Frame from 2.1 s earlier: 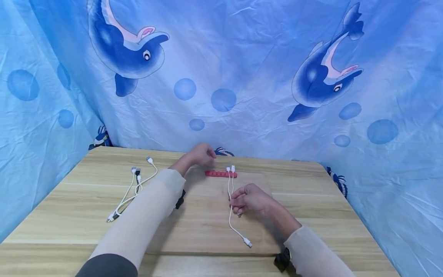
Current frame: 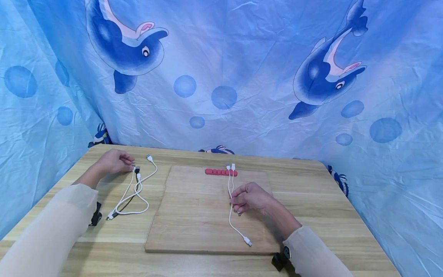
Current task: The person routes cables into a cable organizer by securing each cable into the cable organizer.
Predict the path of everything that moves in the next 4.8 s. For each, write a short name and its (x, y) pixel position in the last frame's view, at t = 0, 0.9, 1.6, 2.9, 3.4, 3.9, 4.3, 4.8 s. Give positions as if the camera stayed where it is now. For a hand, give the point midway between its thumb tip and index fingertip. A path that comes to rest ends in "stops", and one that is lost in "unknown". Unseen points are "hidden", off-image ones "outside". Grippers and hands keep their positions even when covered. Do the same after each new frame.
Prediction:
short white USB cable: (125, 194) (125, 193) (123, 187) (143, 161) (166, 153) (191, 156) (210, 160) (219, 166)
left hand: (127, 165) (129, 167) (125, 156) (141, 127) (165, 126) (195, 128) (216, 133) (226, 136)
right hand: (227, 202) (227, 202) (227, 202) (228, 203) (228, 198) (221, 186) (212, 172) (213, 163)

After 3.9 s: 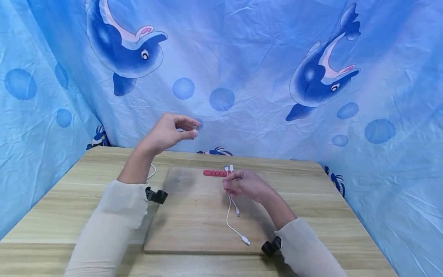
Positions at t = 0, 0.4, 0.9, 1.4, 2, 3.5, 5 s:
short white USB cable: (190, 156) (209, 161) (218, 166) (224, 169) (226, 174) (224, 189) (224, 191)
left hand: (194, 129) (214, 134) (224, 137) (221, 139) (222, 148) (220, 166) (220, 167)
right hand: (220, 186) (211, 172) (212, 164) (217, 167) (220, 176) (220, 192) (221, 194)

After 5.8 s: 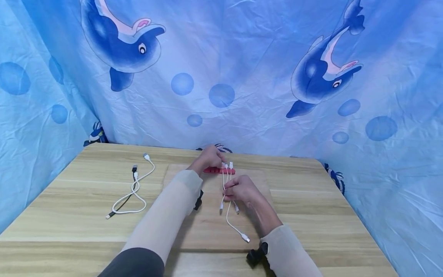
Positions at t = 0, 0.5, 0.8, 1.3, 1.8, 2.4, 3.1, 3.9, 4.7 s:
left hand: (219, 166) (220, 166) (219, 165) (210, 158) (190, 155) (165, 154) (141, 159) (131, 166) (127, 163)

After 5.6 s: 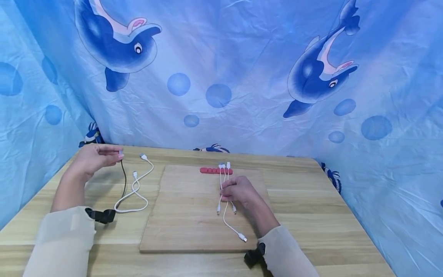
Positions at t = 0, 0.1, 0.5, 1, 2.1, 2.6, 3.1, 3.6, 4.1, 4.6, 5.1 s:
short black USB cable: (125, 183) (124, 179) (128, 170) (152, 173) (205, 184) (207, 185) (210, 185) (209, 186) (210, 186) (214, 184) (217, 184)
left hand: (116, 153) (117, 151) (120, 142) (143, 137) (190, 162) (188, 160) (188, 160) (192, 156) (202, 153) (210, 153) (211, 155)
right hand: (216, 191) (217, 191) (216, 191) (216, 191) (199, 188) (200, 188) (202, 188) (204, 188) (206, 188) (209, 187) (214, 185)

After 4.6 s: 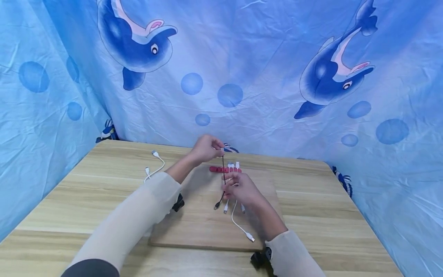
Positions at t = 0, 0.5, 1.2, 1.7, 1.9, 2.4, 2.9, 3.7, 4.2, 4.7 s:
left hand: (220, 152) (221, 154) (223, 161) (223, 163) (223, 163) (223, 164) (223, 164) (215, 160) (193, 156) (164, 156)

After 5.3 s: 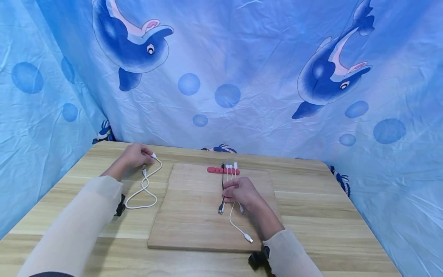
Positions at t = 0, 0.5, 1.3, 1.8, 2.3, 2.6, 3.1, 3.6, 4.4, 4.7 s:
long twisted white USB cable: (144, 189) (144, 189) (144, 189) (145, 190) (147, 189) (147, 189) (148, 188) (149, 186) (160, 179) (174, 183)
left hand: (147, 159) (146, 153) (148, 155) (151, 157) (153, 154) (158, 149) (164, 145) (167, 138) (183, 129) (194, 128)
right hand: (219, 192) (219, 191) (219, 191) (219, 191) (219, 192) (219, 191) (219, 191) (220, 188) (209, 179) (201, 168)

